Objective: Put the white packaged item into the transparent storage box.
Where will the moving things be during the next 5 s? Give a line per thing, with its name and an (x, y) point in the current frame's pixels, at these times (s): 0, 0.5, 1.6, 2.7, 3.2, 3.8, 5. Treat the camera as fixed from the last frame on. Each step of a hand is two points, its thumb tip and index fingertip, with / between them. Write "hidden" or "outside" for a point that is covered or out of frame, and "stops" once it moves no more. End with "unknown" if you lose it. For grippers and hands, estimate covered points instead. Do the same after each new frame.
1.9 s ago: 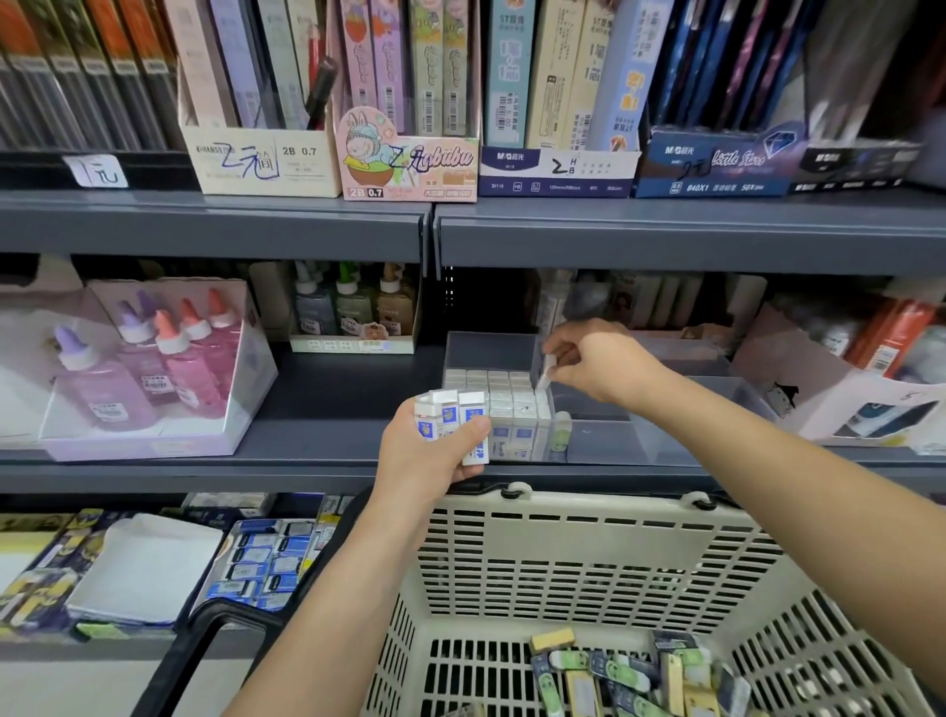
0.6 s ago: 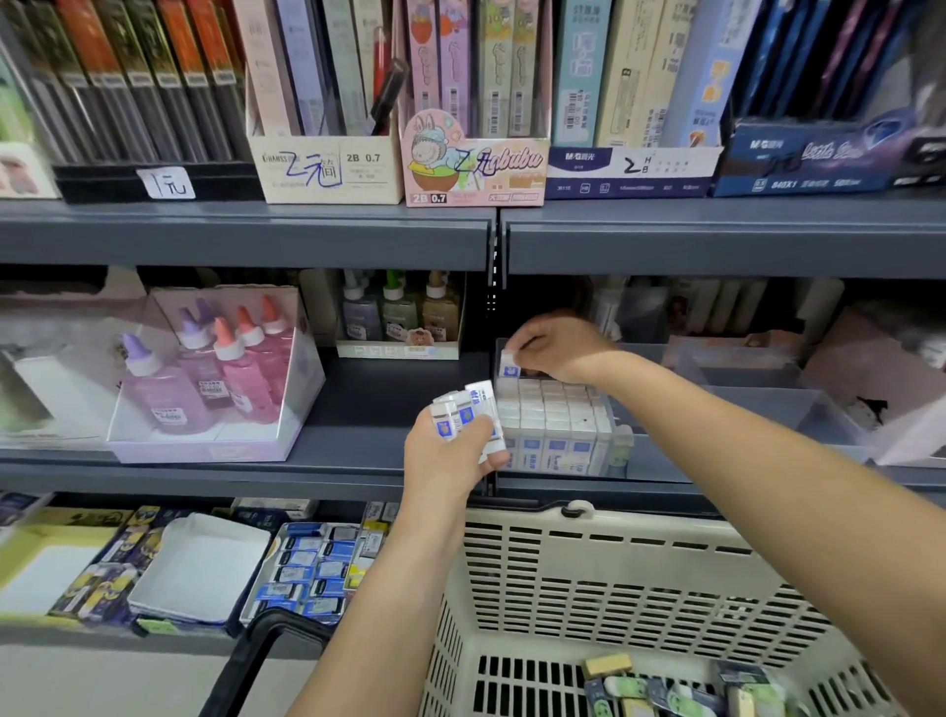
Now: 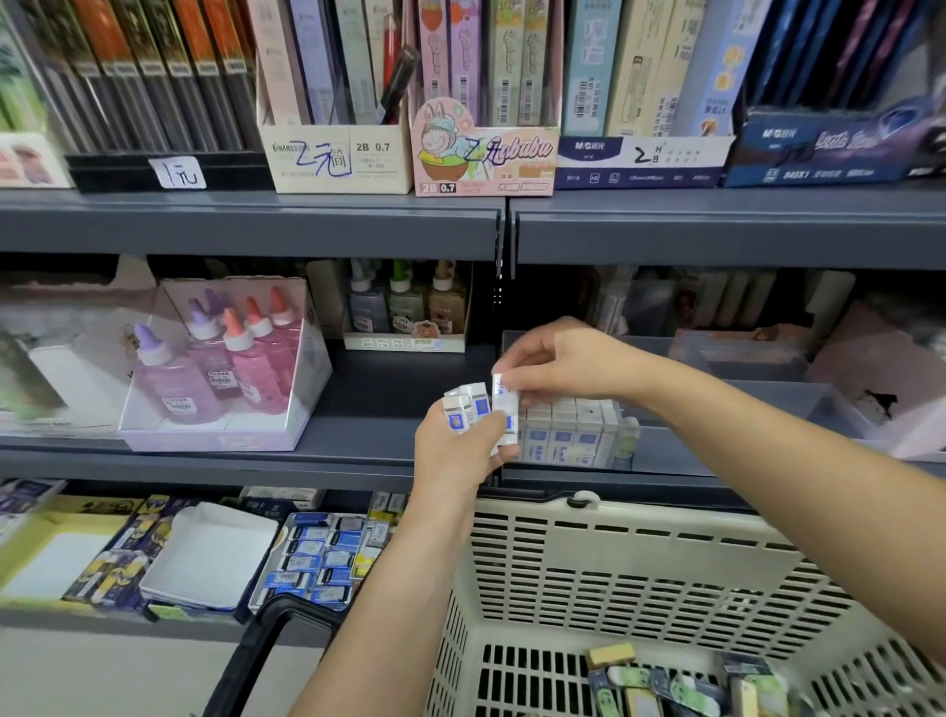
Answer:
white eraser with blue label: (506, 407) (511, 409) (512, 363) hidden hidden hidden hidden
white eraser with blue label: (477, 404) (472, 403) (484, 398) (525, 328) hidden hidden hidden
white eraser with blue label: hidden hidden (463, 392) (480, 396) (481, 399) (536, 316) hidden
white eraser with blue label: (455, 415) (448, 412) (455, 414) (447, 413) (447, 413) (453, 412) (514, 329)
left hand: (501, 413)/(489, 393) (495, 402)/(484, 397) (497, 405)/(483, 392) (483, 408)/(480, 389) (485, 414)/(486, 390) (490, 386)/(478, 414) (492, 407)/(483, 377)
right hand: (498, 379)/(490, 379) (504, 436)/(498, 391) (520, 343)/(508, 358) (535, 308)/(531, 313) (518, 334)/(504, 339) (550, 290)/(542, 297) (522, 298)/(512, 299)

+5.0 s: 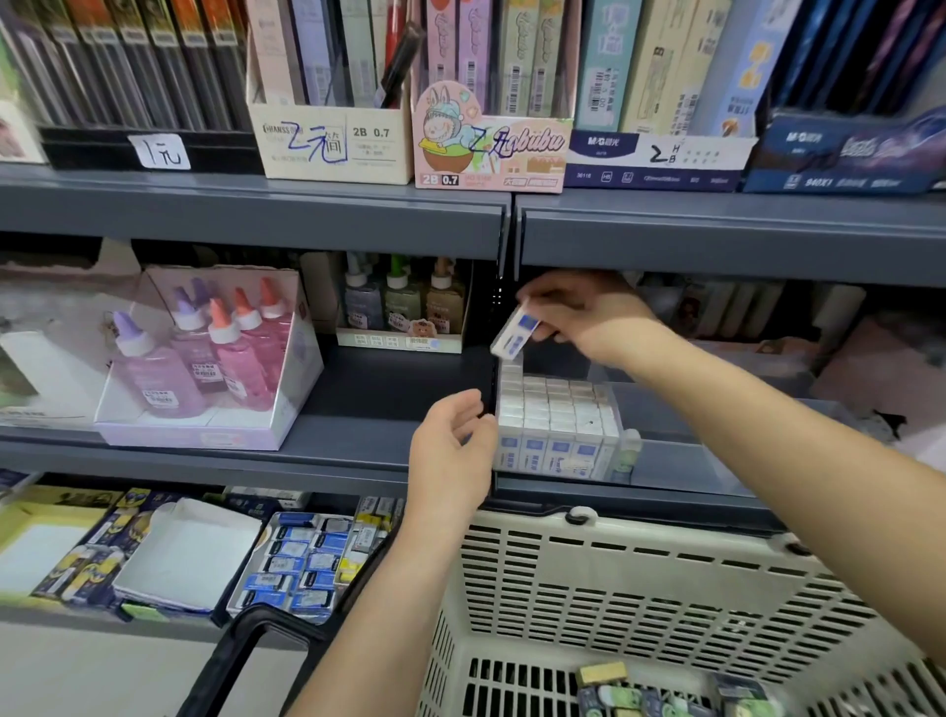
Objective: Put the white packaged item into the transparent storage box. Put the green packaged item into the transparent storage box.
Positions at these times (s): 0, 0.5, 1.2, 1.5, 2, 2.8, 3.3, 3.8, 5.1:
white eraser with blue label: (514, 333) (513, 351) (514, 356) (514, 356) (514, 356) hidden hidden hidden hidden
left hand: (488, 413)/(480, 382) (496, 419)/(494, 393) (537, 441)/(553, 435) (679, 638)/(696, 643) outside outside outside outside (615, 708)/(615, 705)
right hand: (524, 300)/(513, 301) (522, 329)/(511, 331) (615, 411)/(609, 398) outside/(790, 711) outside outside outside outside outside

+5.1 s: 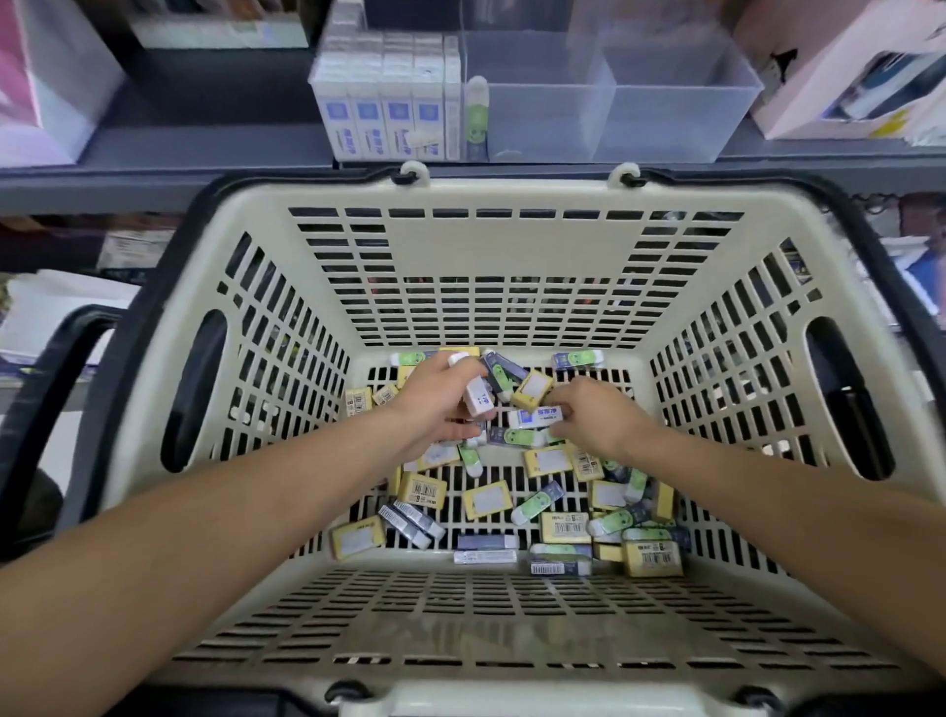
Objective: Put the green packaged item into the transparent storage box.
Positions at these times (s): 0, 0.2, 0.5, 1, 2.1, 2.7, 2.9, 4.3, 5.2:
white eraser with blue label: (477, 393) (462, 414) (468, 367) (346, 300) (410, 364) (429, 379) (428, 378) (484, 356) (484, 354)
white eraser with blue label: (535, 417) (517, 418) (496, 348) (377, 288) (445, 357) (462, 375) (461, 373) (516, 368) (512, 378)
left hand: (481, 370)/(483, 371) (477, 386)/(471, 385) (498, 339)/(500, 348) (376, 290)/(379, 270) (443, 359)/(451, 338) (463, 376)/(473, 356) (463, 373)/(471, 357) (544, 371)/(523, 364) (537, 371)/(519, 360)
right hand: (551, 428)/(542, 414) (532, 416)/(534, 409) (501, 370)/(504, 364) (487, 452)/(464, 423) (568, 526)/(532, 441) (641, 533)/(568, 412) (557, 486)/(542, 392) (560, 421)/(569, 431) (617, 488)/(612, 488)

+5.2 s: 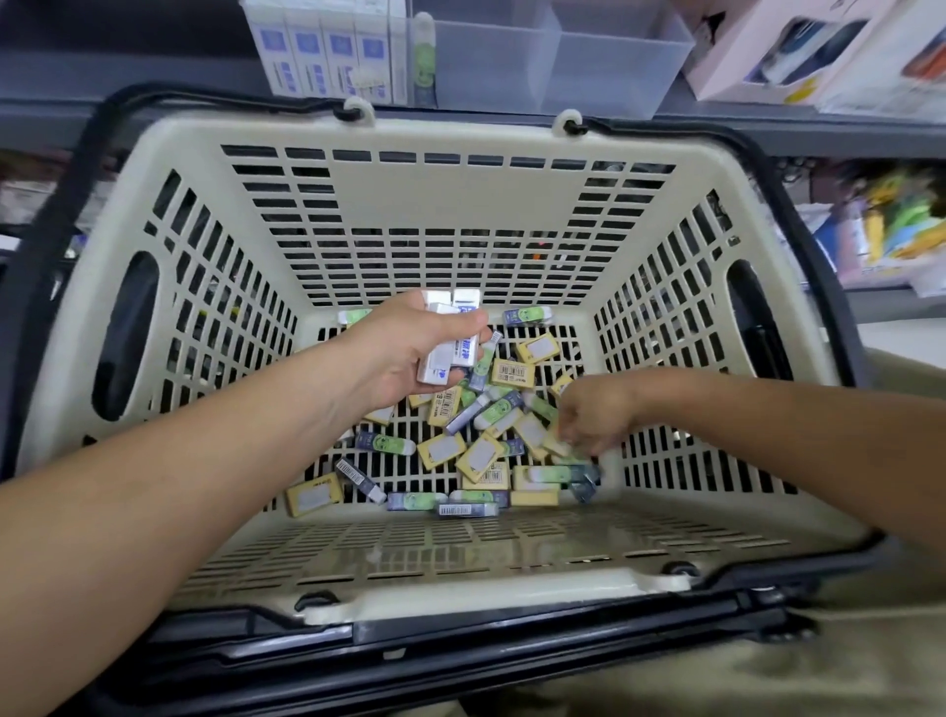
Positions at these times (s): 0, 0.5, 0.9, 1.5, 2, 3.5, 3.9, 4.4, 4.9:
white eraser with blue label: (438, 302) (437, 296) (405, 264) (414, 266) (408, 269) outside outside outside outside
white eraser with blue label: (466, 325) (465, 320) (436, 284) (441, 289) (436, 292) outside outside outside outside
white eraser with blue label: (438, 356) (437, 353) (412, 320) (417, 327) (414, 329) (297, 56) outside outside outside
left hand: (490, 317)/(473, 308) (491, 313)/(474, 304) (457, 277)/(444, 270) (463, 281)/(448, 276) (459, 285)/(444, 278) (352, 15)/outside outside outside outside
right hand: (565, 431)/(561, 433) (558, 404)/(538, 408) (531, 389)/(501, 382) (556, 380)/(514, 380) (493, 409)/(461, 384) outside outside outside outside

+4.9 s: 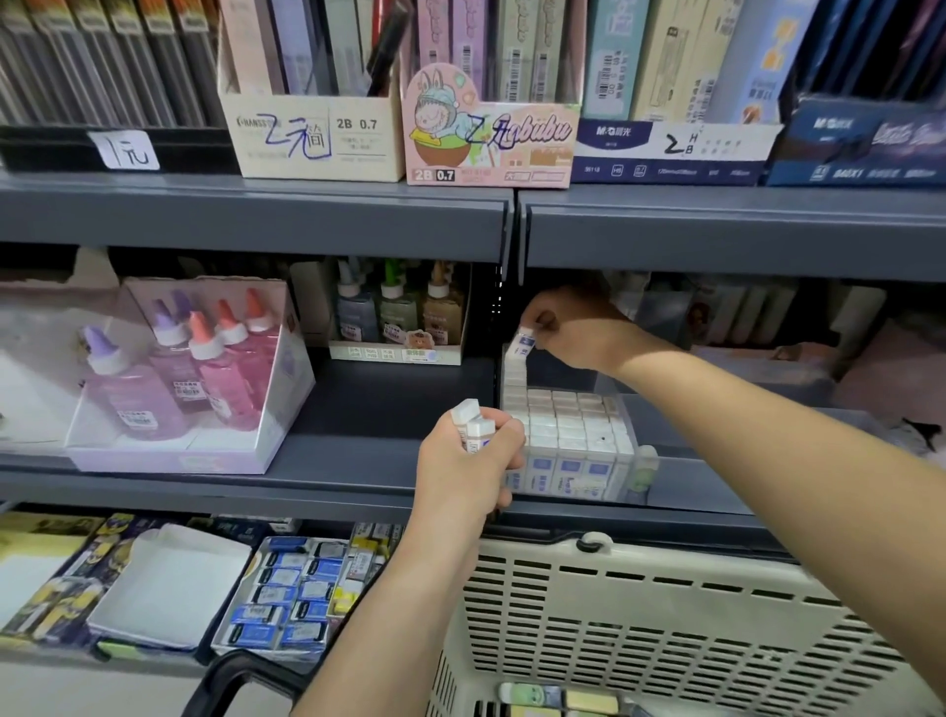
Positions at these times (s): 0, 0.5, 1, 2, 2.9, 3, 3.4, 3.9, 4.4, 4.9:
white eraser with blue label: (466, 414) (470, 413) (470, 404) (473, 425) (503, 403) (504, 419) (553, 362) (537, 380) stops
white eraser with blue label: (479, 433) (485, 435) (490, 462) (566, 338) hidden hidden hidden hidden hidden hidden
left hand: (517, 427)/(515, 423) (522, 430)/(521, 426) (493, 422)/(504, 413) (489, 407)/(503, 406) (508, 409)/(511, 382) (518, 410)/(521, 380) (529, 445)/(502, 397) (518, 445)/(493, 400) (518, 445)/(493, 400) (559, 471)/(557, 454)
right hand: (539, 329)/(524, 324) (537, 349)/(523, 347) (520, 350)/(500, 350) (574, 322)/(570, 313) (496, 362)/(517, 392) (493, 384)/(515, 402) (557, 346)/(552, 336) (538, 373)/(530, 381) (530, 372)/(561, 395) (663, 442)/(645, 422)

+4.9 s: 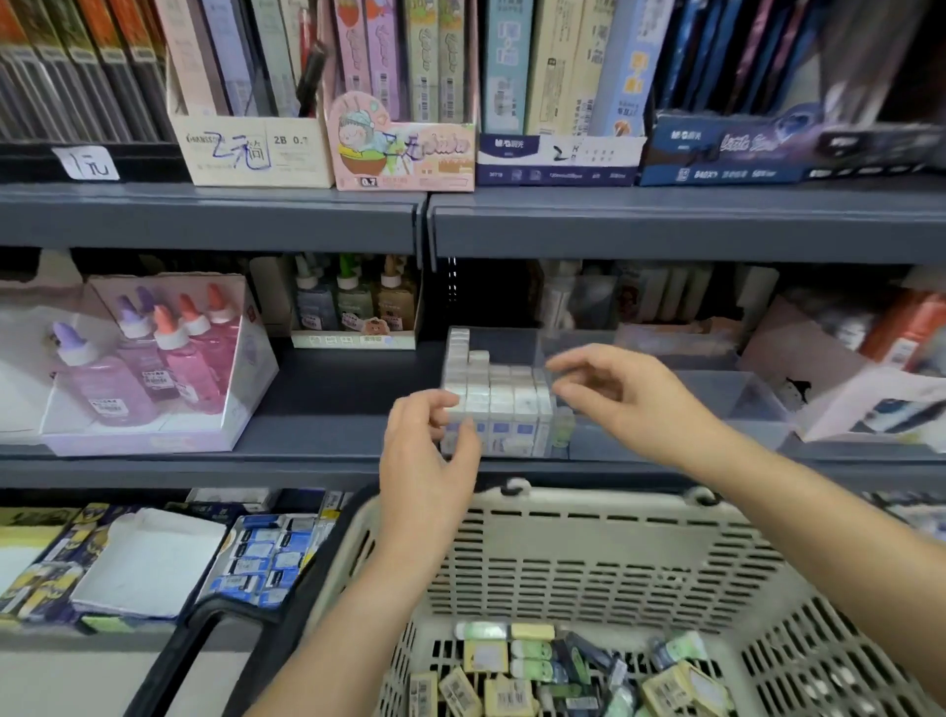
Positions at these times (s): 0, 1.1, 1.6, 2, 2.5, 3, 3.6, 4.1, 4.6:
green and navy eraser: hidden hidden (530, 660) (514, 639) (494, 651) (513, 662) (521, 641) stops
green and navy eraser: hidden hidden (574, 659) (549, 672) (515, 655) (534, 671) (544, 657) (531, 657) (537, 645)
green and navy eraser: hidden hidden hidden hidden (559, 651) (574, 650) (560, 660) (531, 683) (545, 661)
left hand: (482, 427)/(478, 412) (583, 716)/(572, 713) (530, 687)/(532, 683) (549, 659)/(541, 648) (523, 654)/(513, 635) (554, 632)/(550, 637) (576, 654)/(559, 643) (559, 670)/(545, 648) (572, 644)/(569, 617)
right hand: (565, 399)/(548, 382) outside (584, 698)/(594, 680) (541, 699)/(566, 688) (556, 649)/(563, 641) (556, 669)/(552, 633) (581, 666)/(571, 628) outside/(589, 667) (570, 633)/(559, 598)

